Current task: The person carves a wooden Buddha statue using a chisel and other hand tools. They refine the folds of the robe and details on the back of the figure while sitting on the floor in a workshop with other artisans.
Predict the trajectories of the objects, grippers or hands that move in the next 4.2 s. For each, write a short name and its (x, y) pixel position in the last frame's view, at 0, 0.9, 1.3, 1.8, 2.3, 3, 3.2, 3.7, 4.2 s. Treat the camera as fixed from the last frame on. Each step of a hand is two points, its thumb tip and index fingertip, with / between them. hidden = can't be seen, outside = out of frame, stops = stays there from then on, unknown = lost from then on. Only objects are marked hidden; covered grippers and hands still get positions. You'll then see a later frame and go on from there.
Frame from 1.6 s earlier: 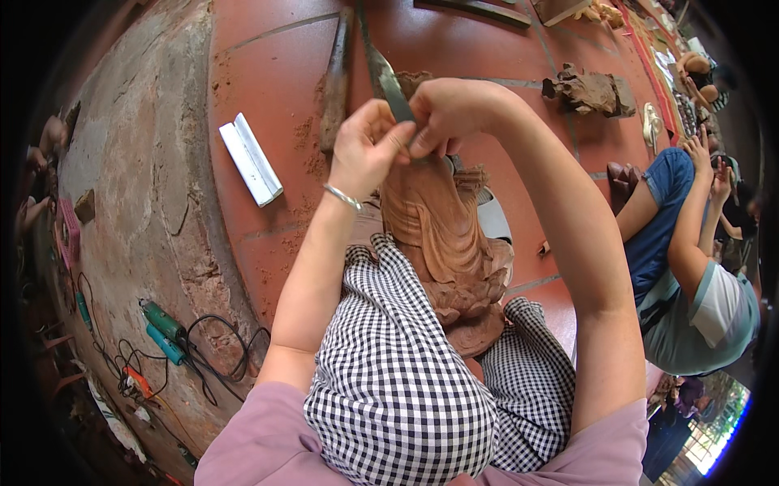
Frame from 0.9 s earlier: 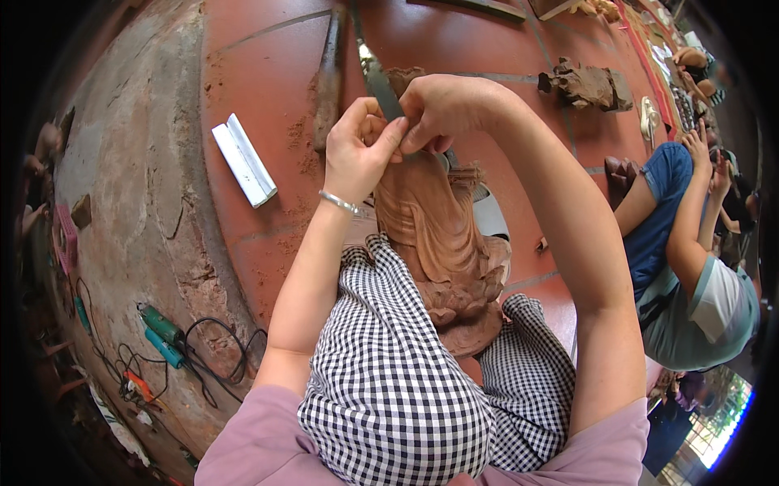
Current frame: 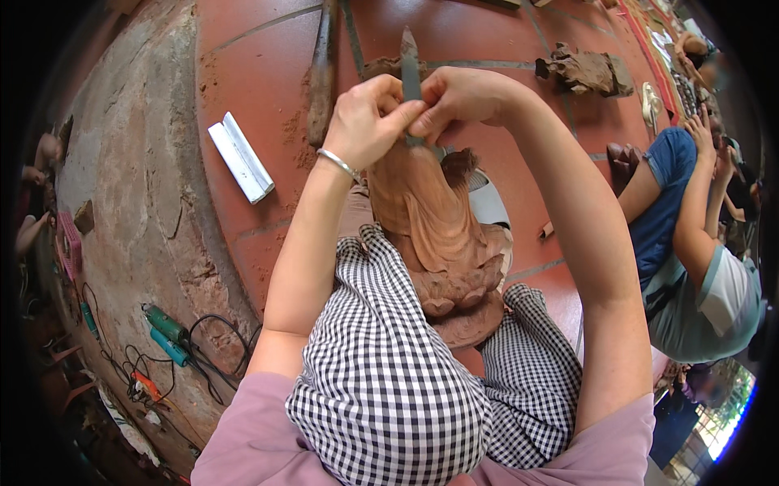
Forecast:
flat pointed steel scraper blade: (411, 85) (385, 77) (365, 85) (354, 97) (429, 89) (382, 102) (364, 104) (372, 112) (461, 112)
left hand: (417, 106)/(400, 102) (399, 101)/(383, 99) (386, 106)/(372, 106) (379, 120)/(369, 117) (421, 125)/(414, 109) (391, 124)/(385, 121) (376, 127)/(368, 128) (389, 134)/(384, 140) (396, 155)/(368, 123)
right hand: (414, 131)/(413, 127) (394, 128)/(406, 121) (390, 128)/(398, 121) (389, 142)/(393, 137) (416, 155)/(404, 136) (401, 154)/(406, 133) (390, 150)/(390, 136) (398, 162)/(401, 141) (437, 123)/(434, 127)

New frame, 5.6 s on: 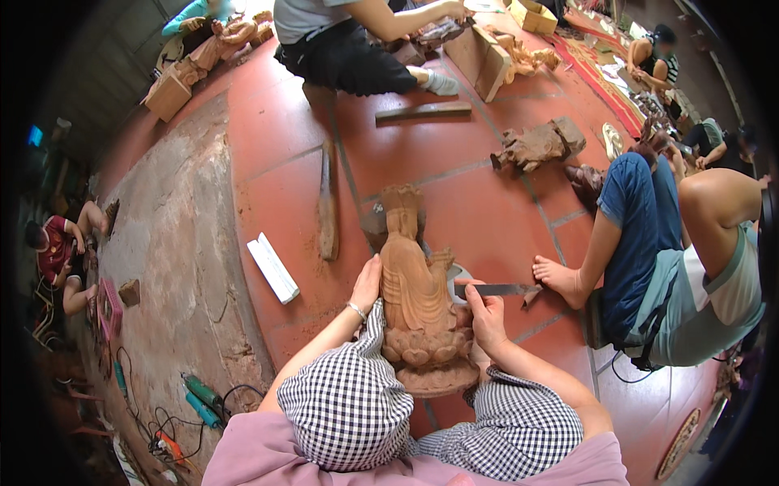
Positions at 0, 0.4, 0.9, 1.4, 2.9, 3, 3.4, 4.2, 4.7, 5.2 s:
flat pointed steel scraper blade: (493, 290) (482, 297) (488, 320) (496, 322) (463, 322) (463, 322) (462, 325) (462, 243) (453, 230) (441, 225)
left hand: (376, 256)/(376, 255) (342, 262)/(352, 267) outside outside/(423, 480) (335, 242)/(337, 238) (343, 253)/(344, 250) (380, 283)/(375, 273) (387, 292)/(380, 286) (395, 294)/(388, 293) (396, 295)/(387, 294)
right hand: (468, 287)/(457, 283) (449, 299)/(450, 300) (427, 320)/(430, 320) (428, 321)/(431, 320) (424, 322)/(429, 321) (423, 322)/(428, 321) (425, 324)/(430, 322) (429, 262)/(430, 258) (433, 266)/(438, 259) (421, 270)/(421, 257)

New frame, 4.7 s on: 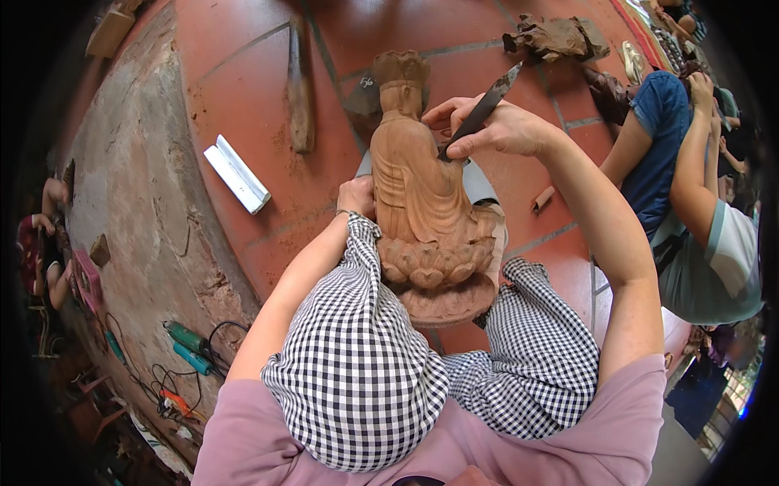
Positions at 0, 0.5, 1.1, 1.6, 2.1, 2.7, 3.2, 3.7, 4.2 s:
flat pointed steel scraper blade: (480, 113) (462, 105) (439, 76) (422, 92) (394, 99) (377, 132) (383, 88) (389, 75) (403, 76)
right hand: (451, 157)/(456, 148) (435, 162)/(433, 145) (414, 122)/(420, 117) (414, 145)/(418, 129) (408, 135)/(414, 124) (406, 144)/(407, 131) (392, 121)/(410, 118) (392, 113)/(406, 115) (403, 124)/(413, 121)

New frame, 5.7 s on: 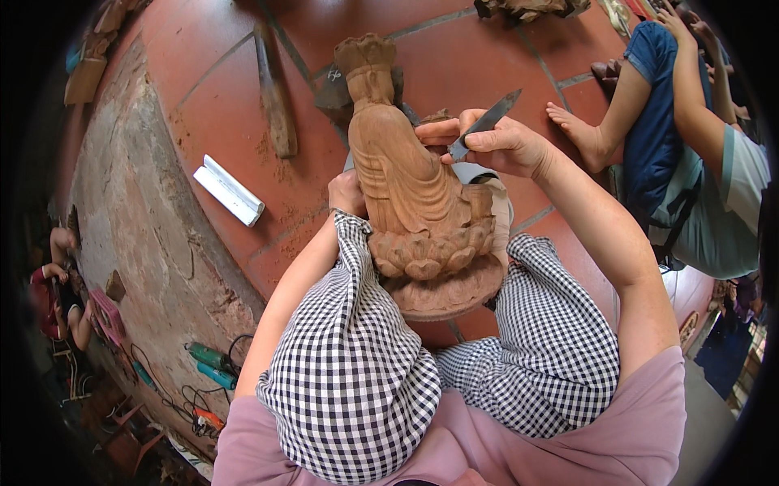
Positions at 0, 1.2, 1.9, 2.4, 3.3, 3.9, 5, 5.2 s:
flat pointed steel scraper blade: (483, 124) (440, 98) (435, 91) (428, 72) (425, 109) (438, 119) (378, 105) (377, 71)
right hand: (470, 140)/(466, 141) (428, 140)/(421, 126) (425, 135)/(422, 124) (404, 122)/(405, 115) (414, 158)/(403, 128) (411, 152)/(405, 132) (389, 127)/(400, 120) (382, 118)/(394, 112)

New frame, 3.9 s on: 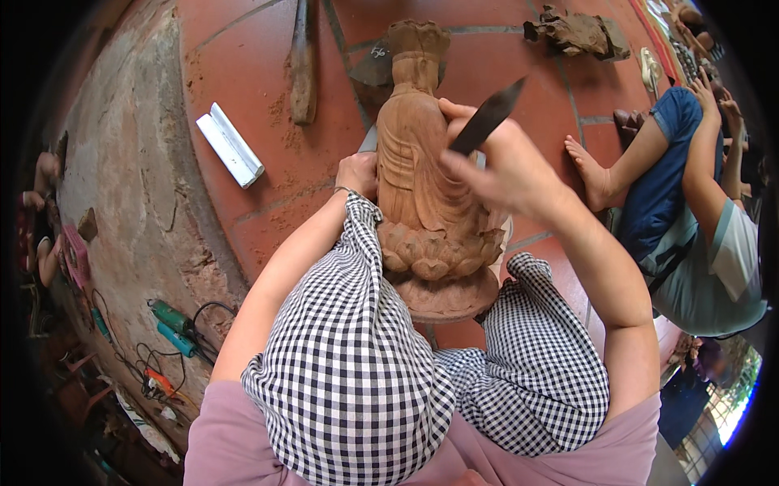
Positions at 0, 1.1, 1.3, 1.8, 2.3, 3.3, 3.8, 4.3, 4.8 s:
flat pointed steel scraper blade: (482, 124) (425, 93) (434, 60) (478, 92) (467, 77) (506, 111) (501, 124) (542, 171) (497, 226)
left hand: (395, 169)/(381, 166) (397, 170)/(385, 164) (396, 170)/(385, 164) (396, 172)/(384, 166) (396, 171)/(380, 168) (380, 164)/(372, 166) (367, 155)/(363, 163) (371, 155)/(368, 161) (430, 212)/(471, 186)
right hand: (447, 149)/(446, 127) (432, 118)/(441, 114) (427, 107)/(437, 105) (442, 127)/(441, 108) (438, 119)/(441, 105) (468, 155)/(469, 144) (471, 159)/(463, 146) (501, 163)/(500, 155) (477, 214)/(495, 203)

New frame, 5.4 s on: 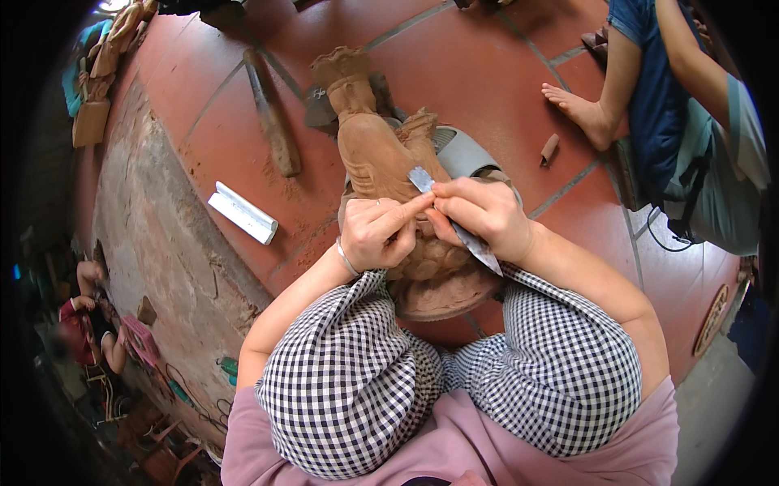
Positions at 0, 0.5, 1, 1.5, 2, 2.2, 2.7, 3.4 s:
flat pointed steel scraper blade: (455, 222) (450, 238) (426, 248) (396, 231) (407, 243) (416, 249) (427, 237) (429, 241)
left hand: (403, 216)/(433, 192) (403, 223)/(423, 201) (407, 236)/(409, 229) (392, 244)/(403, 232) (398, 243)/(413, 229) (406, 250)/(423, 237) (417, 246)/(436, 234) (423, 246)/(438, 231)
right hand: (434, 215)/(449, 209) (422, 235)/(443, 224) (432, 229)/(428, 217) (416, 209)/(404, 191) (419, 208)/(405, 192) (424, 214)/(409, 197) (431, 212)/(414, 195) (431, 213)/(414, 195)

